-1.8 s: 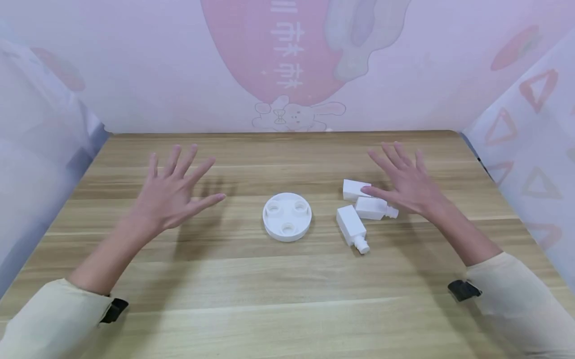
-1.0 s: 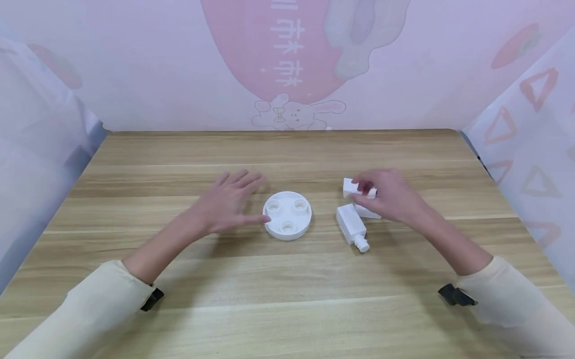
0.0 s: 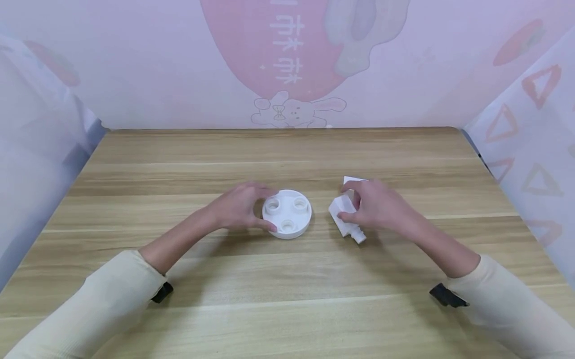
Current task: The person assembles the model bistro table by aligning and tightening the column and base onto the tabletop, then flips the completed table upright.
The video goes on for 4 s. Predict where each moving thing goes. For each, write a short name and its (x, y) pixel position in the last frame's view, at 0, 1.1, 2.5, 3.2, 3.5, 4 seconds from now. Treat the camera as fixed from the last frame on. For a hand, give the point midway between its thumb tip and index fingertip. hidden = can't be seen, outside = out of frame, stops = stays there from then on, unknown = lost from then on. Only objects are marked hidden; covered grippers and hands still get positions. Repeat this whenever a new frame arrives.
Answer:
white square leg with threaded end: (346, 217) (311, 192) (294, 214) (291, 218) (288, 222) (288, 223)
right hand: (330, 204) (303, 183) (284, 214) (283, 223) (278, 227) (278, 219)

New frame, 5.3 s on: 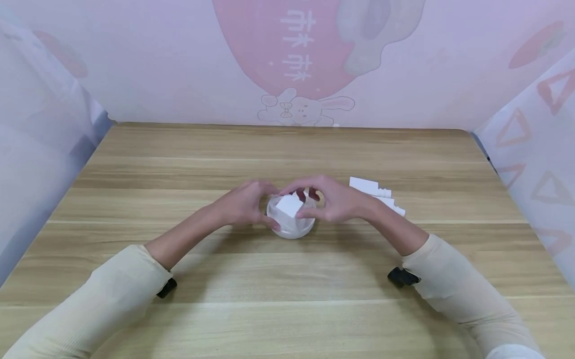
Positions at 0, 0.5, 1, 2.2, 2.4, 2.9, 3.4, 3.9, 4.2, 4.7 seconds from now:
white square leg with threaded end: (289, 211) (294, 210) (296, 211) (296, 220) stops
left hand: (271, 212) (271, 210) (272, 210) (271, 209) (272, 210) (271, 211) (272, 212) (273, 212) (274, 211) (285, 223)
right hand: (277, 207) (291, 215) (286, 211) (287, 222) (286, 224) (290, 224) (290, 223) (289, 225) (290, 228) (334, 196)

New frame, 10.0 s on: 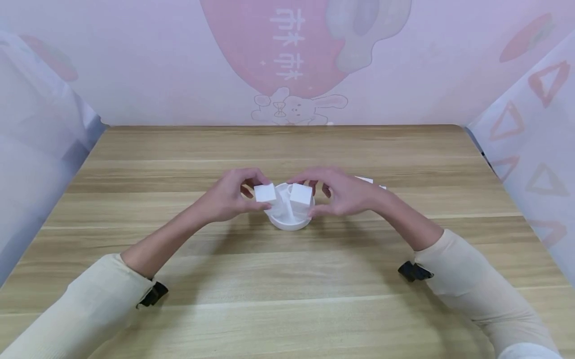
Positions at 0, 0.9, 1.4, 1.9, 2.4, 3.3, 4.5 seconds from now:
right hand: (287, 199) (294, 192) (301, 203) (301, 201) (298, 210) (289, 201) (296, 196)

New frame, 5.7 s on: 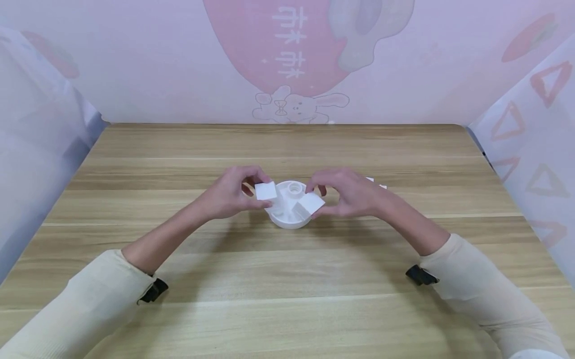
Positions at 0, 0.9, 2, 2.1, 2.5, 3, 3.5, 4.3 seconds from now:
white square leg with threaded end: (270, 195) (271, 196) (271, 196) (271, 197) (271, 196) (269, 195) (270, 192) (270, 182)
white square leg with threaded end: (307, 205) (308, 205) (307, 205) (307, 205) (307, 205) (305, 207) (300, 211) (289, 215)
left hand: (259, 197) (259, 197) (259, 197) (260, 197) (259, 197) (259, 195) (259, 190) (281, 208)
right hand: (299, 208) (300, 208) (299, 210) (299, 210) (299, 210) (306, 200) (331, 181) (340, 184)

